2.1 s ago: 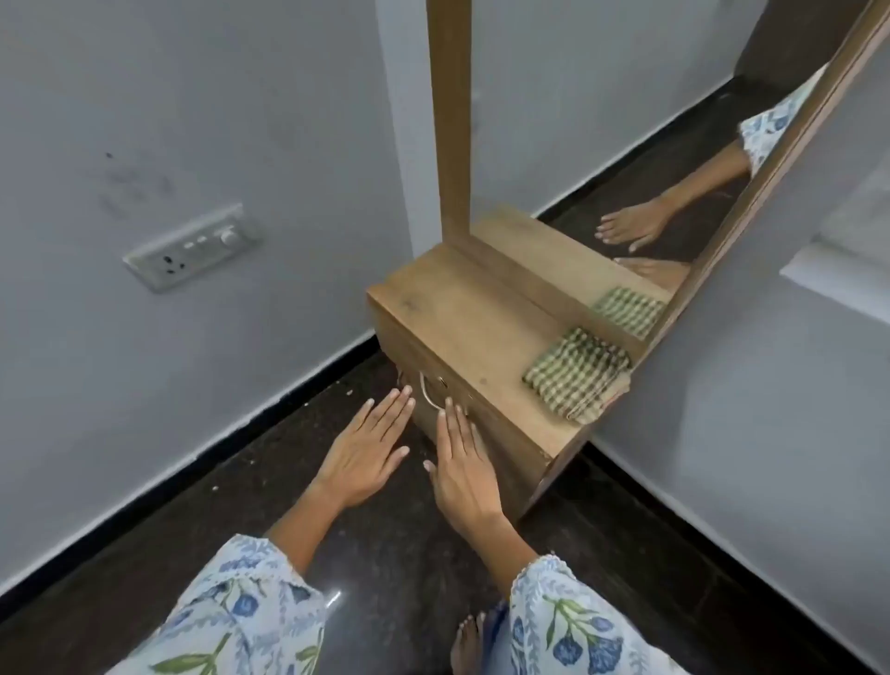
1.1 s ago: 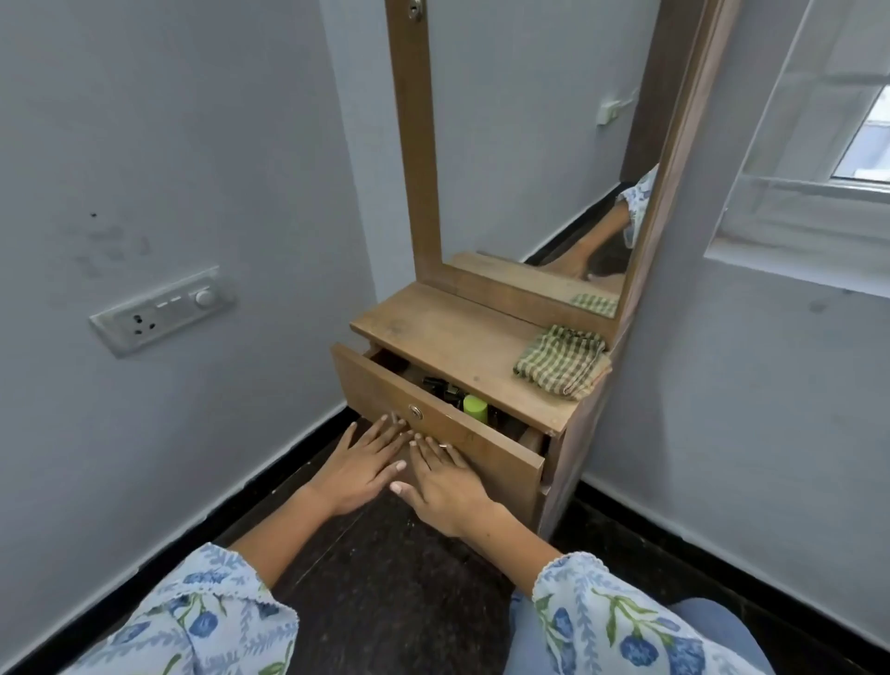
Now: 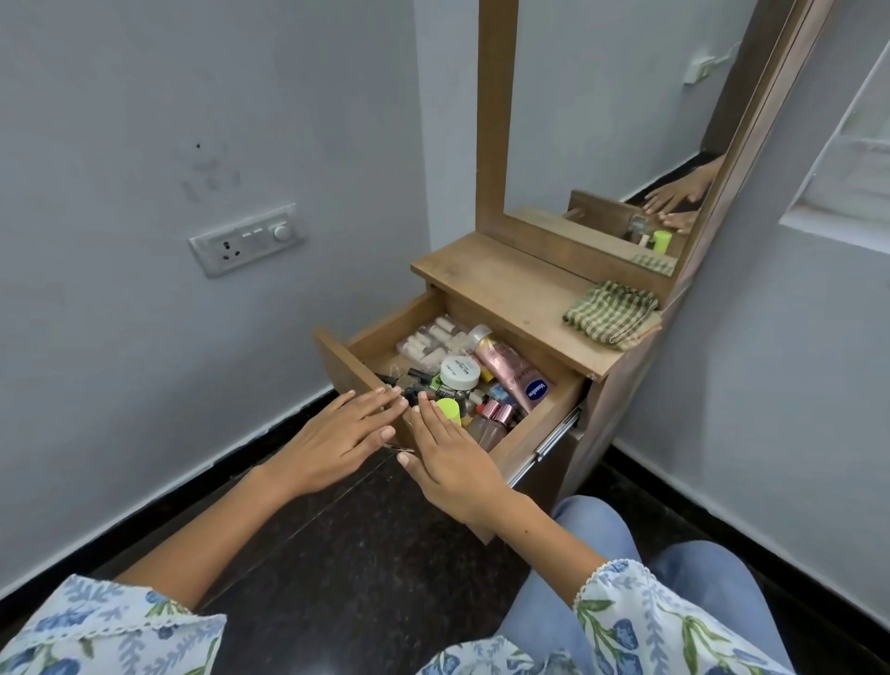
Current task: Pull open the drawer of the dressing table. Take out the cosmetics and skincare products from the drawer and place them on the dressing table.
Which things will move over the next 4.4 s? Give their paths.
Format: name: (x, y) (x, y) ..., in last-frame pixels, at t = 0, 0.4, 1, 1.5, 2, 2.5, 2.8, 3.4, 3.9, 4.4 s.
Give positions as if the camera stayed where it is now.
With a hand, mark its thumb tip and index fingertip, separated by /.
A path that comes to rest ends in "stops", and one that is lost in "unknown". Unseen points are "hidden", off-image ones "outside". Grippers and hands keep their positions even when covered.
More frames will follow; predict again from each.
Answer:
lime green bottle: (448, 412) (448, 412) (448, 412) (445, 399) (511, 309) (526, 281) (543, 276) stops
pink perfume bottle: (480, 422) (480, 422) (480, 422) (480, 422) (480, 422) (480, 422) (480, 422) (480, 422) (467, 390) (456, 362)
left hand: (391, 428)/(408, 396) (384, 437)/(394, 413) (414, 406)/(414, 379) (446, 422)/(438, 376) (526, 325)/(508, 300) (537, 288)/(516, 271) (554, 287)/(529, 270) (467, 380)/(473, 366) (457, 401)/(463, 382) (470, 395)/(458, 367)
right hand: (397, 453)/(410, 402) (380, 468)/(397, 415) (449, 421)/(432, 391) (441, 404)/(440, 380) (532, 356)/(527, 345) (519, 385)/(505, 375) (523, 393)/(505, 381) (476, 432)/(488, 413) (469, 443)/(477, 404) (444, 385)/(463, 338)

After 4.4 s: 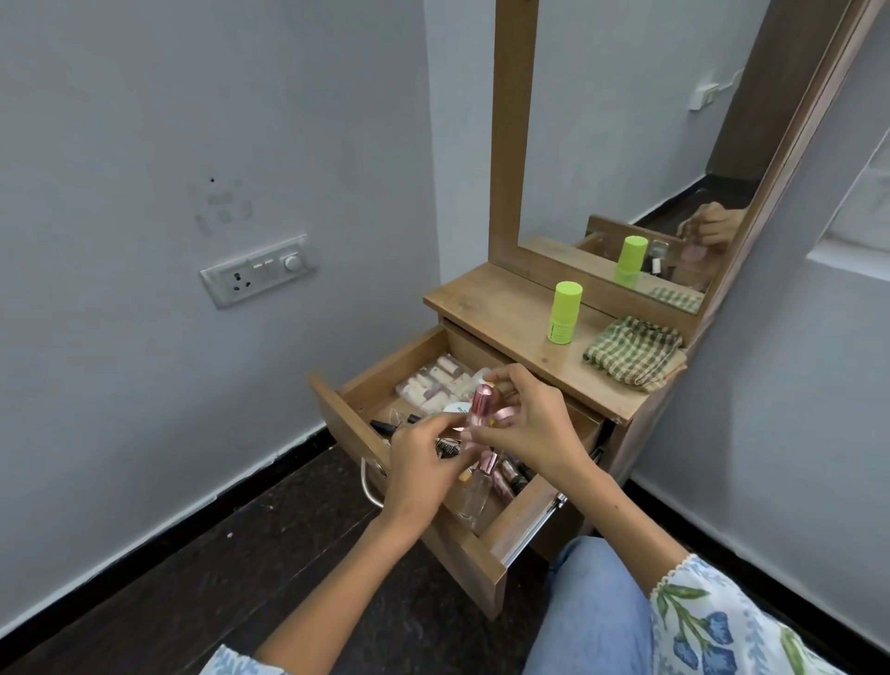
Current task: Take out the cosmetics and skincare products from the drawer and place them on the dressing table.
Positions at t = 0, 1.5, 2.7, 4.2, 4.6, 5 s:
pink perfume bottle: (477, 415) (473, 385) (564, 315) stops
clear perfume bottle with pink cap: (477, 488) (539, 390) (593, 309) stops
yellow nail polish with black cap: (458, 475) (458, 475) (458, 475) (448, 474) (454, 401) (410, 389)
left hand: (491, 445)/(476, 414) (480, 406)/(470, 379) (572, 328)/(560, 326) (412, 415)/(422, 400) (465, 419)/(453, 401) (413, 401)/(414, 391)
right hand: (462, 434)/(482, 383) (544, 392)/(548, 359) (593, 320)/(604, 277) (450, 471)/(445, 448) (450, 425)/(465, 394) (448, 444)/(443, 414)

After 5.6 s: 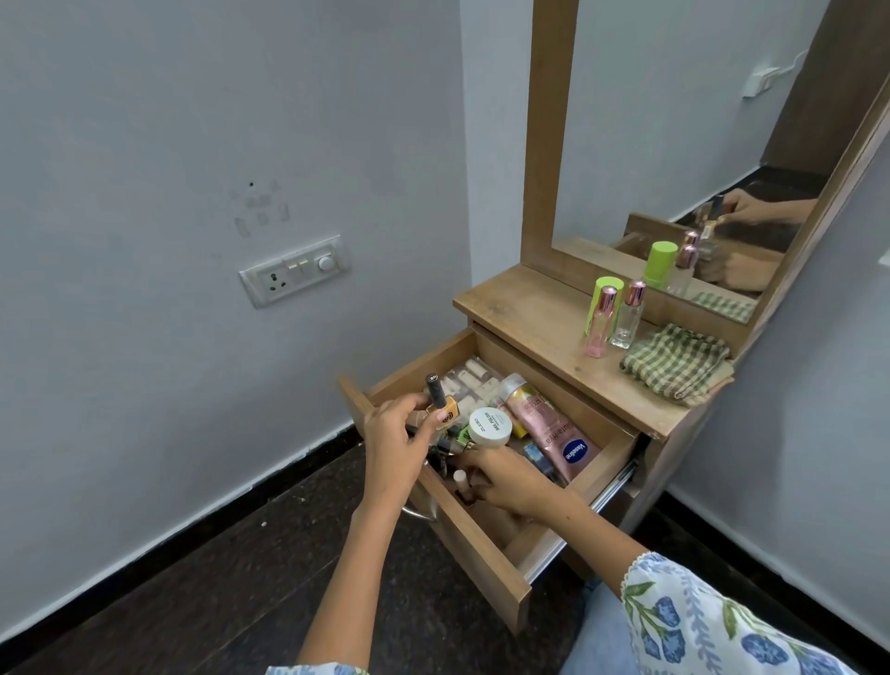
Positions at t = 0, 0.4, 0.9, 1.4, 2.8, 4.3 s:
yellow nail polish with black cap: (442, 399) (530, 372) (586, 345) stops
dark nail polish with white cap: (463, 486) (604, 359) (615, 349) (620, 342) stops
pale nail polish with silver cap: (506, 457) (506, 457) (506, 457) (506, 457) (506, 457) (580, 408)
left hand: (446, 411)/(439, 395) (536, 382)/(529, 365) (592, 356)/(588, 343) (549, 377)/(544, 358) (504, 431)/(494, 397) (516, 417)/(499, 388)
right hand: (473, 479)/(459, 467) (599, 367)/(601, 359) (609, 358)/(620, 343) (578, 412)/(572, 399) (519, 406)/(517, 410) (587, 424)/(583, 402)

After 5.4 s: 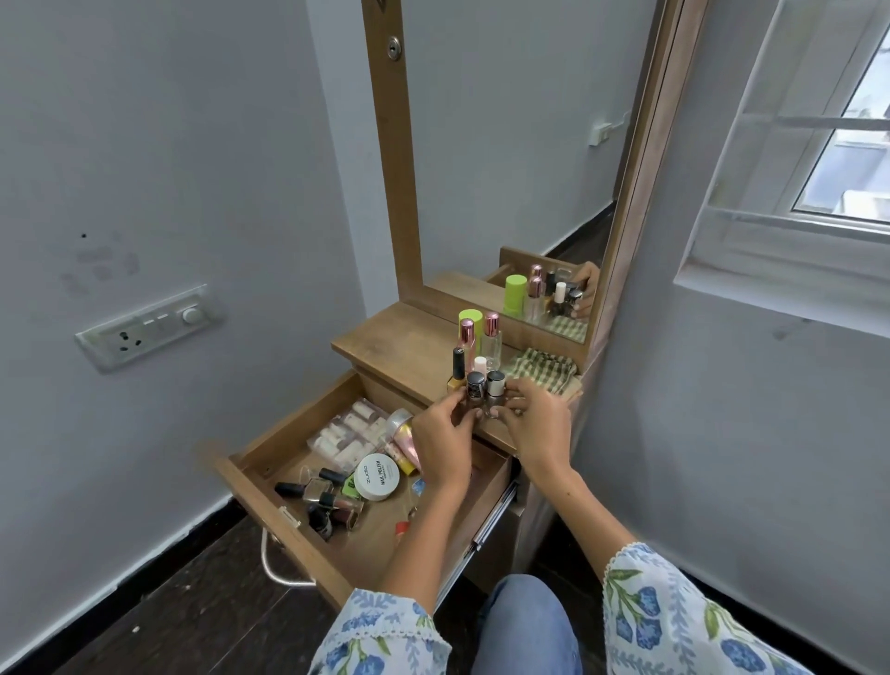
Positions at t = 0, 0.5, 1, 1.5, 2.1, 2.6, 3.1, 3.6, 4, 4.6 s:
glitter nail polish with silver cap: hidden hidden hidden hidden (375, 462) (357, 466) (359, 464) (421, 422) (472, 407) (496, 404)
red tube with pink cap: (402, 530) (402, 530) (402, 530) (402, 530) (402, 530) (368, 569) (389, 536) (498, 414) (510, 399) (514, 397)
left hand: (476, 411)/(462, 387) (449, 427)/(438, 398) (372, 478)/(378, 444) (374, 491)/(388, 462) (387, 473)/(372, 462) (367, 478)/(356, 449) (372, 479)/(359, 448) (438, 433)/(419, 406) (485, 419)/(467, 398) (501, 418)/(488, 399)
right hand: (492, 411)/(501, 388) (491, 413)/(505, 399) (417, 508)/(414, 497) (393, 512)/(409, 493) (379, 479)/(390, 444) (377, 549)/(382, 534) (394, 519)/(407, 507) (497, 419)/(501, 399) (503, 410)/(516, 398) (509, 417)/(520, 406)

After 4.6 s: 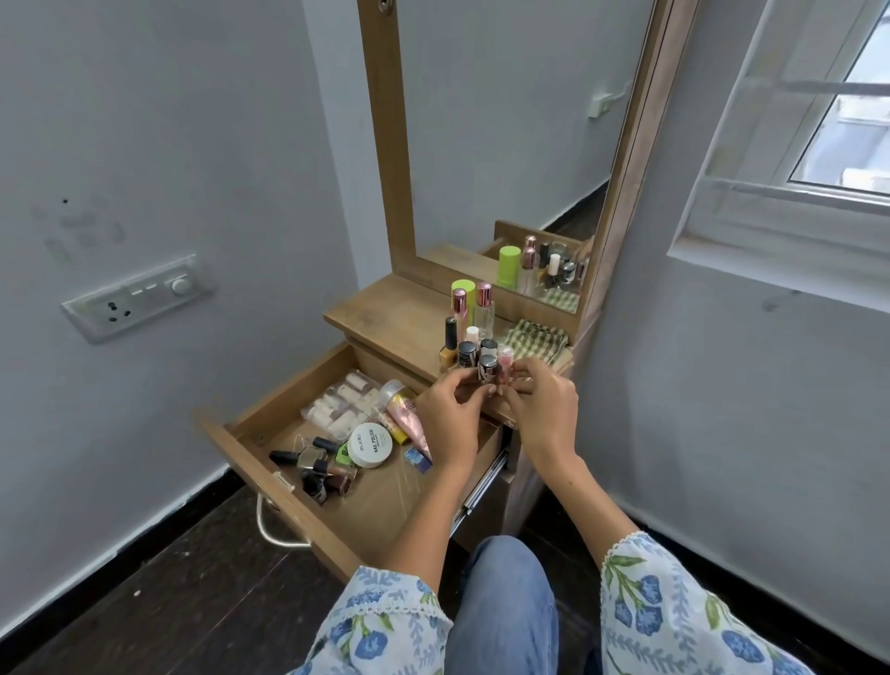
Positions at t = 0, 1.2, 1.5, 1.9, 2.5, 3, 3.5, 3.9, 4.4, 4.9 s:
small blue spray bottle: (417, 458) hidden hidden (376, 439) (355, 432) (353, 431) (350, 425) (400, 368) (425, 342) (430, 340)
yellow lip balm with pink cap: (395, 430) (395, 430) (395, 430) (397, 438) (401, 450) (404, 461) (395, 437) (442, 404) (457, 388) (455, 379)
left hand: (491, 387)/(480, 368) (368, 444)/(375, 421) (367, 454)/(375, 437) (377, 460)/(380, 429) (364, 445)/(352, 436) (366, 444)/(351, 436) (366, 440)/(350, 433) (414, 385)/(399, 371) (435, 355)/(428, 341) (426, 360)/(418, 342)
right hand: (499, 386)/(511, 375) (419, 450)/(414, 444) (411, 457)/(409, 448) (378, 442)/(382, 419) (406, 438)/(371, 410) (404, 477)/(397, 421) (410, 430)/(404, 407) (450, 406)/(446, 382) (463, 388)/(458, 368) (460, 383)/(458, 363)

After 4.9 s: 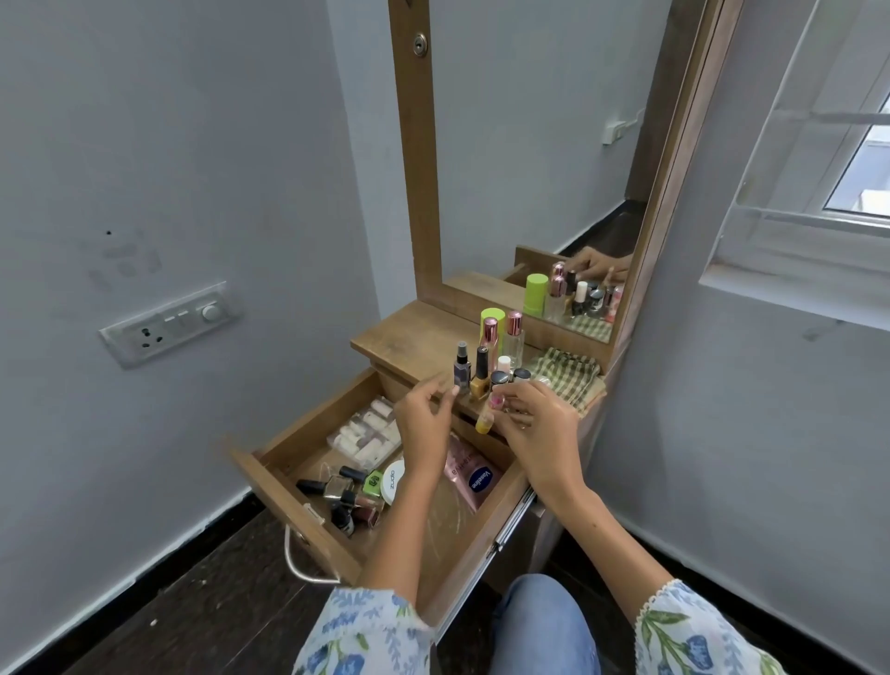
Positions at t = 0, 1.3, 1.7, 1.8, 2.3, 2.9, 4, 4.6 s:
yellow lip balm with pink cap: (489, 411) (483, 384) stops
dark nail polish with black cap: (362, 514) (362, 514) (362, 514) (362, 514) (361, 498) (361, 479) (343, 447) (499, 443)
small glass bottle with black cap: (342, 520) (342, 520) (342, 520) (342, 520) (342, 520) (342, 520) (396, 495) (554, 427)
left hand: (459, 390)/(450, 371) (489, 403)/(479, 387) (483, 408)/(469, 386) (452, 411)/(440, 388) (308, 464)/(313, 439) (334, 463)/(329, 436) (351, 447)/(344, 432) (502, 443)/(496, 432)
right hand: (495, 414)/(492, 393) (526, 437)/(521, 414) (511, 449)/(502, 430) (496, 460)/(486, 441) (367, 510)/(357, 496) (370, 492)/(378, 467) (398, 489)/(393, 472) (553, 418)/(558, 412)

